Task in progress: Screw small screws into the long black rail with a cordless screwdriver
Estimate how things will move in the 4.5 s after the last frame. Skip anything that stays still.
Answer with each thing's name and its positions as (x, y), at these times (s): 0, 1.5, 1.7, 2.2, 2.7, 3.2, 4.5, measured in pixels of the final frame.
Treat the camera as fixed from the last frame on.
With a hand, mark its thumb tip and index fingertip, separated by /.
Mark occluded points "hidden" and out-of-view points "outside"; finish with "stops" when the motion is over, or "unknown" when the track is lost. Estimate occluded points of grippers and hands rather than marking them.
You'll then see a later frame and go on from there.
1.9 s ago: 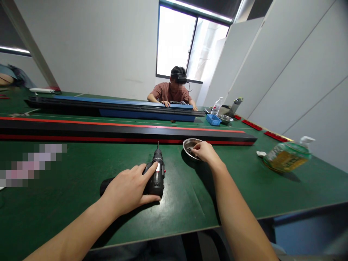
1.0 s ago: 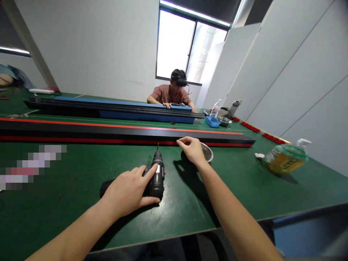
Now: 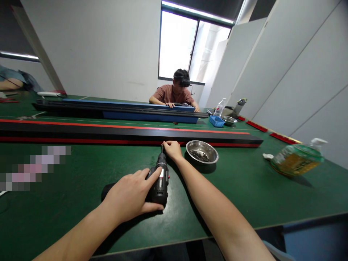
black cordless screwdriver: (159, 186) (158, 180) stops
left hand: (160, 205)/(161, 169) (161, 195)/(160, 164) stops
right hand: (164, 142)/(161, 146) (165, 139)/(162, 144) (166, 139)/(162, 144) (165, 139)/(162, 144) (166, 139)/(162, 144) (188, 135)/(184, 141) (195, 149)/(193, 154)

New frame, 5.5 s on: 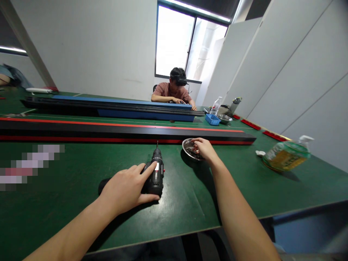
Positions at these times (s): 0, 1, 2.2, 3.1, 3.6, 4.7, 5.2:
small dark screw: hidden (191, 143) (162, 141) (159, 142) (159, 142) hidden hidden

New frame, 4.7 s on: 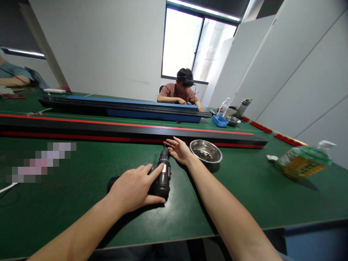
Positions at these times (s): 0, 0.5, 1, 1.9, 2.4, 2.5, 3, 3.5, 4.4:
small dark screw: hidden hidden hidden hidden hidden hidden hidden (199, 152) (165, 142)

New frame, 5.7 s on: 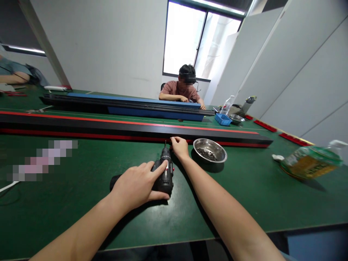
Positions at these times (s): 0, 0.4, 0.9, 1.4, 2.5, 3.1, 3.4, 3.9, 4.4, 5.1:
small dark screw: hidden hidden hidden hidden (202, 149) (177, 138) (169, 140) (168, 140) (168, 140) hidden
left hand: (166, 195)/(167, 162) (166, 194)/(167, 161) (166, 195)/(166, 161) (166, 193)/(167, 161) (165, 197)/(166, 164) (165, 201)/(166, 166) (165, 202)/(167, 166) (165, 202)/(166, 166) (165, 202)/(167, 166) (166, 195)/(166, 162)
right hand: (172, 138)/(169, 140) (171, 139)/(169, 140) (171, 140)/(168, 140) (183, 135)/(179, 136) (205, 150)/(202, 148) (178, 138)/(177, 137) (171, 139)/(169, 139) (168, 139)/(168, 139) (170, 137)/(167, 139) (171, 137)/(169, 140)

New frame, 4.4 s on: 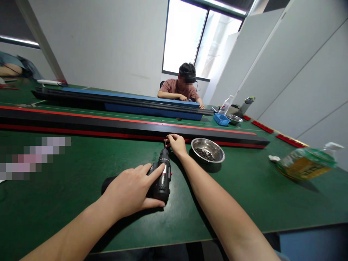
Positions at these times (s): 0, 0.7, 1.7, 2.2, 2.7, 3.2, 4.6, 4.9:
black cordless screwdriver: (160, 183) (160, 177) (160, 176) (160, 182) stops
left hand: (161, 202)/(164, 165) (162, 195)/(164, 161) (162, 194)/(164, 161) (162, 201)/(165, 164) (163, 201)/(165, 164) (163, 202)/(165, 164) stops
right hand: (168, 136)/(165, 138) (170, 136)/(167, 139) (197, 139)/(200, 141) (161, 141)/(161, 141) (163, 140)/(162, 139) (163, 139)/(162, 139) (170, 134)/(164, 139) (169, 134)/(164, 137)

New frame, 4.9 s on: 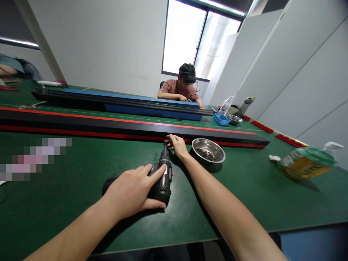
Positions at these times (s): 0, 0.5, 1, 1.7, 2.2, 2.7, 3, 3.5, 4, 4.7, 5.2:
black cordless screwdriver: (161, 183) (162, 178) stops
left hand: (162, 204)/(165, 166) (163, 197)/(165, 163) stops
right hand: (170, 135)/(165, 137) (169, 137)/(166, 140) (169, 139)/(166, 140) (170, 140)/(167, 138) (203, 140)/(201, 141) (209, 143)/(206, 144) (208, 144)/(205, 146) (204, 147)/(201, 153) (203, 147)/(201, 154) (206, 140)/(202, 141) (214, 139)/(211, 137)

